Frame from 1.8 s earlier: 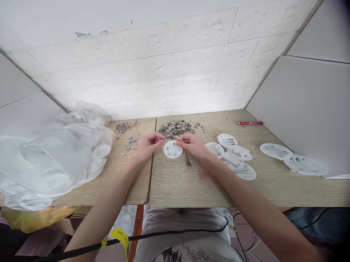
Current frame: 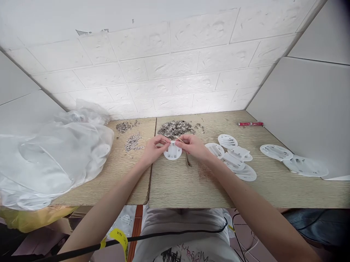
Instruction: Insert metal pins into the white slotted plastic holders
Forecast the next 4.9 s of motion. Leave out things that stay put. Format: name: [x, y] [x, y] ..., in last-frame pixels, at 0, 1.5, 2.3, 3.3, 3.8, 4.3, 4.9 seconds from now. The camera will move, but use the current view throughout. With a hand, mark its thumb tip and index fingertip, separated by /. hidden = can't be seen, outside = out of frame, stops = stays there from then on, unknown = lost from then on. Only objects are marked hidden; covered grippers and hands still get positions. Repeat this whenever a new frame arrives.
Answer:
white slotted plastic holder: [173, 151] [172, 150] [175, 140] [176, 146] [175, 146] stops
left hand: [171, 144]/[170, 143] [168, 146]/[169, 147] [172, 143]/[172, 130] [174, 146]/[178, 138] [174, 145]/[178, 139] [174, 143]/[178, 139] [171, 139]/[177, 142]
right hand: [173, 142]/[177, 146] [174, 140]/[175, 144] [178, 135]/[180, 140] [177, 140]/[184, 144] [176, 140]/[182, 145] stops

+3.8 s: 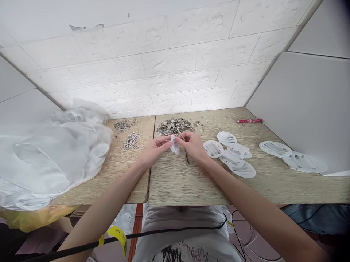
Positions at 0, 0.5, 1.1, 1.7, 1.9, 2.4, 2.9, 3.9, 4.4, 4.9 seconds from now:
white slotted plastic holder: [174, 144] [173, 144] [172, 144] [166, 141] [165, 140] [165, 141] [165, 141] [168, 143] [169, 144] [168, 141]
small metal hand tool: [186, 156] [186, 156] [186, 156] [189, 153] [186, 150] [181, 141] [179, 141] [179, 144] [179, 144] [182, 138]
left hand: [173, 143]/[177, 137] [172, 141]/[177, 137] [170, 137]/[176, 140] [163, 132]/[170, 136] [161, 131]/[168, 134] [160, 131]/[167, 135] [160, 131]/[167, 135] [165, 134]/[172, 141] [167, 135]/[173, 143] [165, 132]/[171, 137]
right hand: [175, 138]/[181, 143] [176, 137]/[178, 145] [178, 138]/[180, 144] [185, 146]/[190, 150] [179, 142]/[182, 145] [176, 140]/[178, 145] [176, 140]/[176, 142] [176, 142]/[175, 145] [176, 142]/[174, 145] [177, 138]/[184, 144]

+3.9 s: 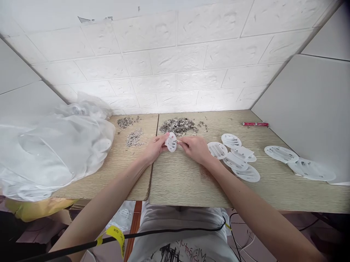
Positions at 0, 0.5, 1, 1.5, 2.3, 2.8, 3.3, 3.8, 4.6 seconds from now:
small metal hand tool: [182, 143] [182, 143] [186, 138] [187, 137] [187, 138] [188, 136] [188, 136] [185, 141] [185, 142]
left hand: [169, 133]/[175, 140] [171, 134]/[176, 142] [169, 131]/[174, 136] [175, 138]/[180, 137] [177, 139]/[181, 136] [174, 134]/[179, 135] [172, 133]/[178, 137] [169, 130]/[175, 136] [171, 133]/[176, 140]
right hand: [179, 141]/[178, 144] [179, 142]/[177, 144] [180, 137]/[188, 144] [180, 138]/[188, 142] [181, 138]/[188, 143] [181, 137]/[189, 142] [183, 135]/[190, 142] [182, 141]/[185, 148] [181, 141]/[178, 143]

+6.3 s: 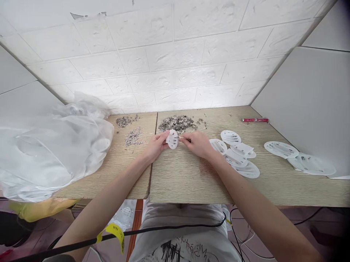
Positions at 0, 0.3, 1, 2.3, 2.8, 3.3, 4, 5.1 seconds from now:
left hand: [170, 131]/[176, 136] [172, 132]/[177, 140] [169, 129]/[175, 135] [171, 130]/[176, 137] [175, 134]/[178, 142] [170, 130]/[175, 134] [172, 135]/[175, 130] [175, 139]/[172, 131]
right hand: [180, 138]/[179, 142] [181, 139]/[178, 143] [182, 138]/[180, 143] [180, 140]/[178, 143] [181, 141]/[180, 145] [184, 138]/[187, 144] [181, 133]/[181, 136] [176, 136]/[178, 139]

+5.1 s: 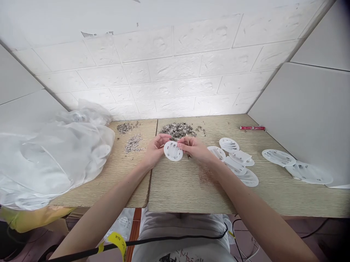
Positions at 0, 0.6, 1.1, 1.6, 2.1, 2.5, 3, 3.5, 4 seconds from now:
left hand: [174, 147]/[171, 138] [172, 147]/[173, 140] [172, 147]/[168, 142] [171, 145]/[165, 140] [172, 144]/[170, 140] [172, 144]/[171, 140] [174, 146]/[172, 143] [175, 151]/[175, 148] [172, 148]/[175, 145]

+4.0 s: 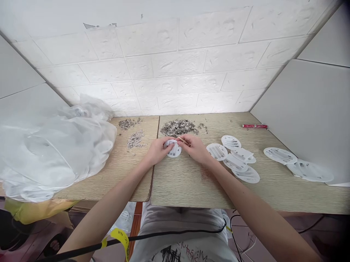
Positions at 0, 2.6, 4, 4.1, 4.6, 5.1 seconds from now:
white slotted plastic holder: [173, 148] [278, 151] [290, 154] stops
white slotted plastic holder: [217, 151] [217, 151] [174, 144] [173, 143] [174, 147] [174, 149]
thin pale pick stick: [181, 139] hidden [195, 137] [194, 137] [189, 135] [188, 136]
left hand: [175, 145]/[178, 142] [178, 145]/[179, 144] [174, 138]/[175, 136] [174, 138]/[175, 136] [176, 141]/[178, 141] [177, 143]/[180, 143]
right hand: [178, 141]/[177, 144] [285, 157]/[286, 153] [198, 136]/[196, 140] [195, 136]/[196, 141] [185, 141]/[181, 138] [183, 139]/[178, 138]

